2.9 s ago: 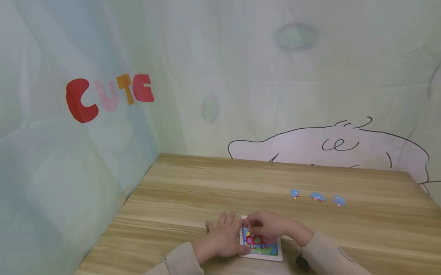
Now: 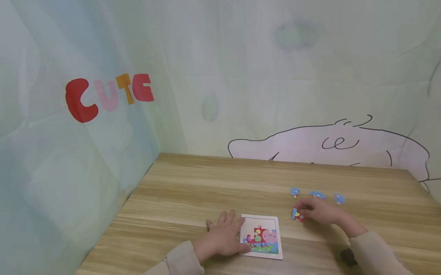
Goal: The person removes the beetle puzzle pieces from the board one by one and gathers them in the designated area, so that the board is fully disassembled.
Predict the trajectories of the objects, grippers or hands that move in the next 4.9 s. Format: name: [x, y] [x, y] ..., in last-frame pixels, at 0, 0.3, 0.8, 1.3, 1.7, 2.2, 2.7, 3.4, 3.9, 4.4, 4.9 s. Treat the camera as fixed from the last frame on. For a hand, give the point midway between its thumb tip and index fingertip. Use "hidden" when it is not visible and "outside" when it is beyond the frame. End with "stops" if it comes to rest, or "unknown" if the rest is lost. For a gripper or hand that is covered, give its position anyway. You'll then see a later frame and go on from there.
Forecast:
right hand: [287, 210] [288, 210] [290, 210] [287, 208] [275, 206] [260, 209] [253, 220] [249, 230] stops

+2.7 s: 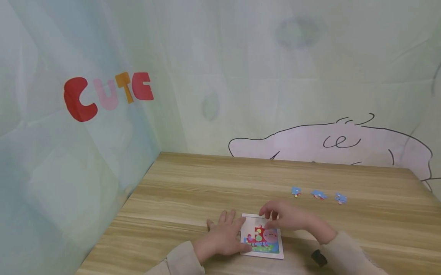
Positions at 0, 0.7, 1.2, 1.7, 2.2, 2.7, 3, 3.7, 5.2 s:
right hand: [253, 219] [250, 229] [253, 231] stops

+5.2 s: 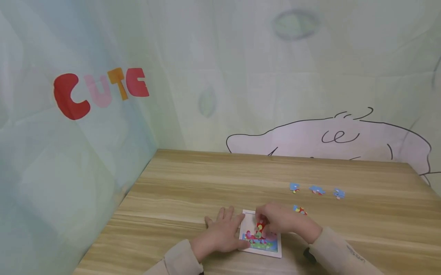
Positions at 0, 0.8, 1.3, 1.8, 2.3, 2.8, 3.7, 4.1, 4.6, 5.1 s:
red spotted puzzle piece: [260, 228] [262, 225] [264, 223] [279, 213] [300, 206] [314, 207] [324, 213] stops
right hand: [253, 226] [254, 228] [256, 225] [271, 216] [289, 208] [303, 206] [313, 210] [312, 210] [313, 211] [307, 206]

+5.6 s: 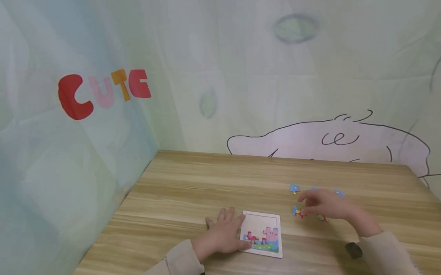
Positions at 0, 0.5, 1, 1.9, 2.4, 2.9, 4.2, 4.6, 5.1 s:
right hand: [290, 206] [275, 212] [266, 221] [260, 230] stops

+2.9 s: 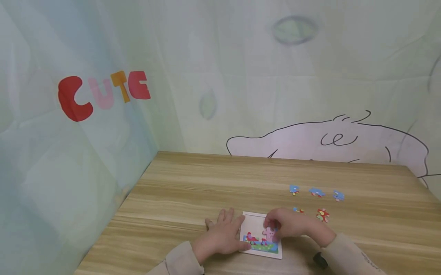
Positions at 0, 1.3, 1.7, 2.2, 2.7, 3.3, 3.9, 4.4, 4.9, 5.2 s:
pink puzzle piece: [270, 233] [269, 232] [269, 232] [269, 232] [270, 232] [270, 232] [270, 230] [278, 224] [303, 213] [320, 210]
right hand: [260, 233] [261, 231] [260, 232] [261, 231] [262, 231] [262, 230] [260, 228] [270, 223] [294, 213] [309, 209]

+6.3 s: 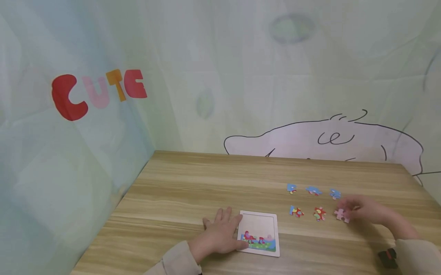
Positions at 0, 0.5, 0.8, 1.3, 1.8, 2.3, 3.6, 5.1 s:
right hand: [330, 210] [330, 211] [329, 212] [328, 209] [297, 204] [263, 215] [240, 239] [241, 236]

